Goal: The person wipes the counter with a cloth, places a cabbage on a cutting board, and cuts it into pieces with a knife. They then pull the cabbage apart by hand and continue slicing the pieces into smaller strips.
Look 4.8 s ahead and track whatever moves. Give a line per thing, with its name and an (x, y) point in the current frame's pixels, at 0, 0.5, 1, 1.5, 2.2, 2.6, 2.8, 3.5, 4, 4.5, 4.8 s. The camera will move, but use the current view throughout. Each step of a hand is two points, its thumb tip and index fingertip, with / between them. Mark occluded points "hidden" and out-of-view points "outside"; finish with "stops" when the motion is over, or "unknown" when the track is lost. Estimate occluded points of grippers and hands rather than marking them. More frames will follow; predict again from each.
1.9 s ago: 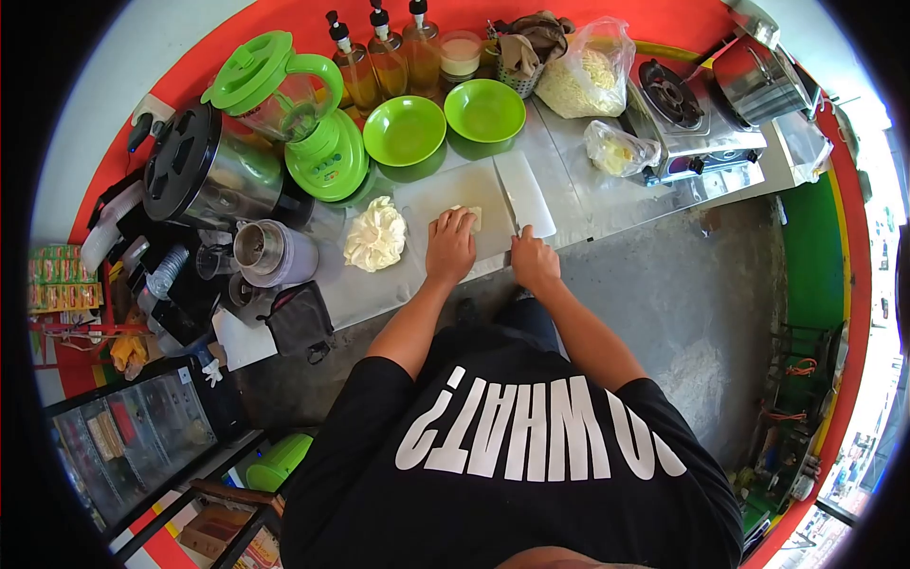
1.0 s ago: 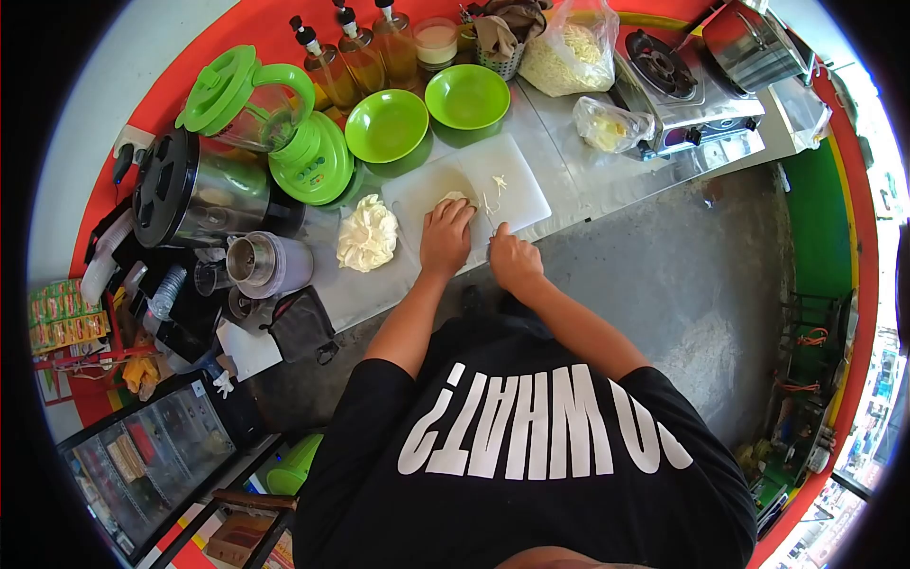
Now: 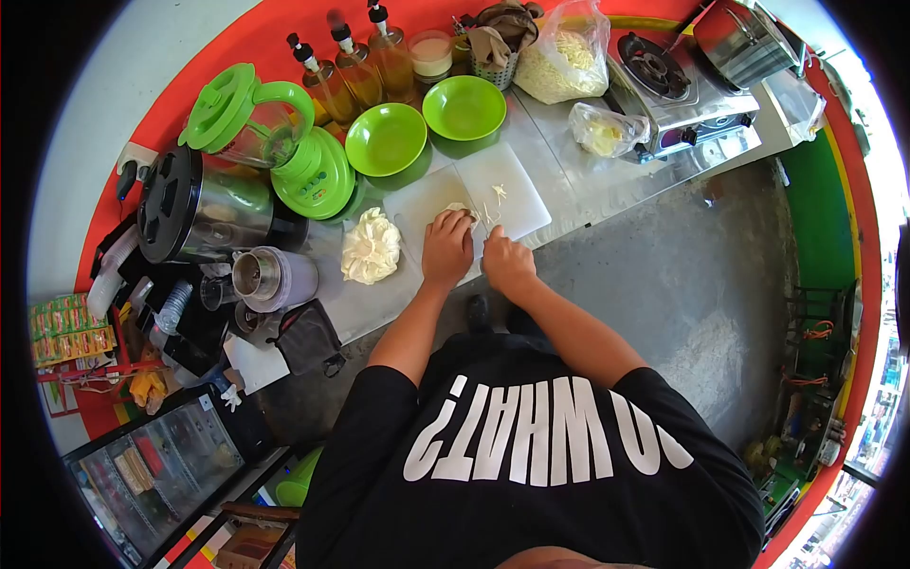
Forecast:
kitchen knife: (472, 199) (470, 197) (468, 196) (466, 197) (475, 216) (466, 203) (471, 216) (510, 193) (489, 206) (481, 207) (476, 201)
right hand: (484, 245)/(499, 244) (481, 243)/(496, 240) (481, 241)/(495, 238) (480, 239)/(494, 235) (484, 251)/(499, 249) (480, 243)/(494, 240) (493, 255)/(498, 251) (528, 228)/(540, 222) (519, 238)/(530, 233) (506, 243)/(517, 238) (503, 238)/(515, 232)

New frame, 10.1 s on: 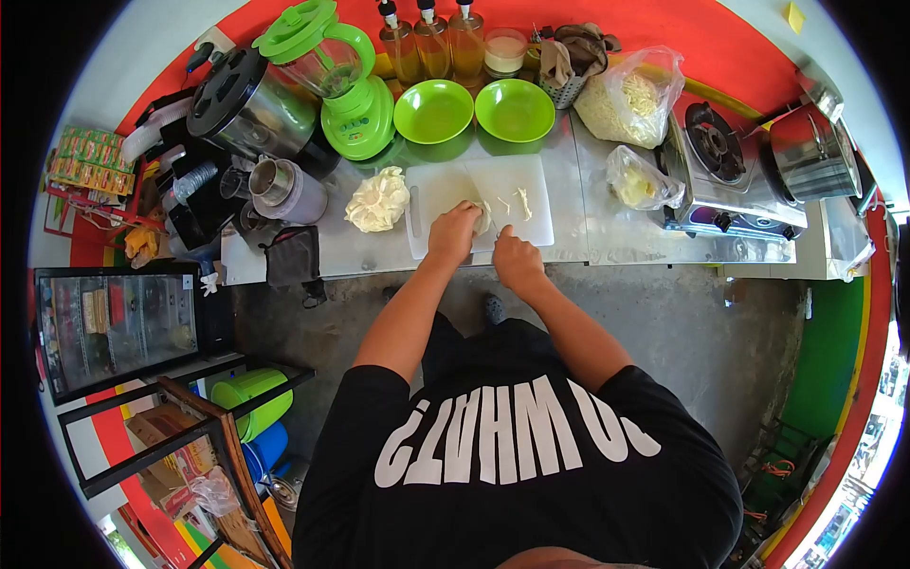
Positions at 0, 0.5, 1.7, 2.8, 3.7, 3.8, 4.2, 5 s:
kitchen knife: (486, 208) (486, 209) (478, 204) (478, 196) (473, 192) (472, 192) (472, 194) (507, 195)
right hand: (495, 245)/(509, 241) (494, 244)/(508, 241) (481, 247)/(494, 251) (481, 235)/(494, 236) (478, 233)/(490, 230) (478, 235)/(491, 232) (475, 230)/(489, 231) (503, 234)/(519, 238)

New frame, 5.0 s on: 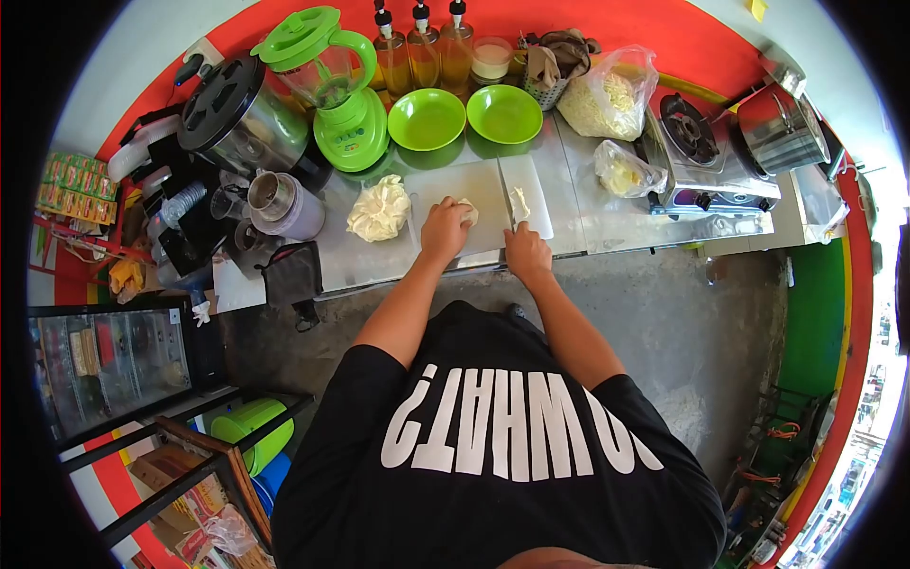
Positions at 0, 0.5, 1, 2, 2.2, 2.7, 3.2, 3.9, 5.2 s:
kitchen knife: (506, 195) (475, 198) (472, 198) (473, 206) (472, 200) (483, 198) (478, 205) (477, 207) (489, 198)
right hand: (506, 231)/(521, 234) (487, 237)/(501, 240) (482, 232)/(495, 232) (480, 240)/(493, 239) (484, 242)/(497, 240) (499, 238)/(513, 240) (492, 246)/(506, 245) (485, 244)/(500, 244) (495, 239)/(509, 242)

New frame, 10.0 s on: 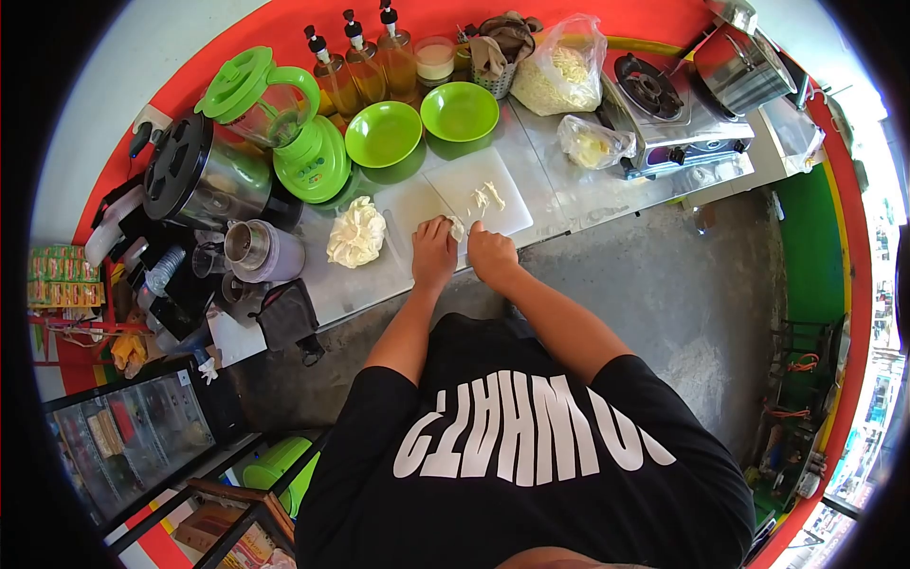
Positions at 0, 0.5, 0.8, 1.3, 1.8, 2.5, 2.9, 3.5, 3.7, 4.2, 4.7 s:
kitchen knife: (446, 203) (442, 202) (440, 205) (479, 207) (453, 211) (455, 218) (452, 214) (452, 210) (452, 218) (444, 207) (439, 203)
right hand: (477, 242)/(481, 238) (476, 238)/(479, 233) (475, 245)/(478, 240) (509, 253)/(513, 244) (479, 250)/(494, 245) (482, 258)/(491, 254) (476, 251)/(485, 248) (475, 251)/(488, 246) (474, 256)/(485, 250) (463, 243)/(476, 239) (462, 241)/(472, 233)

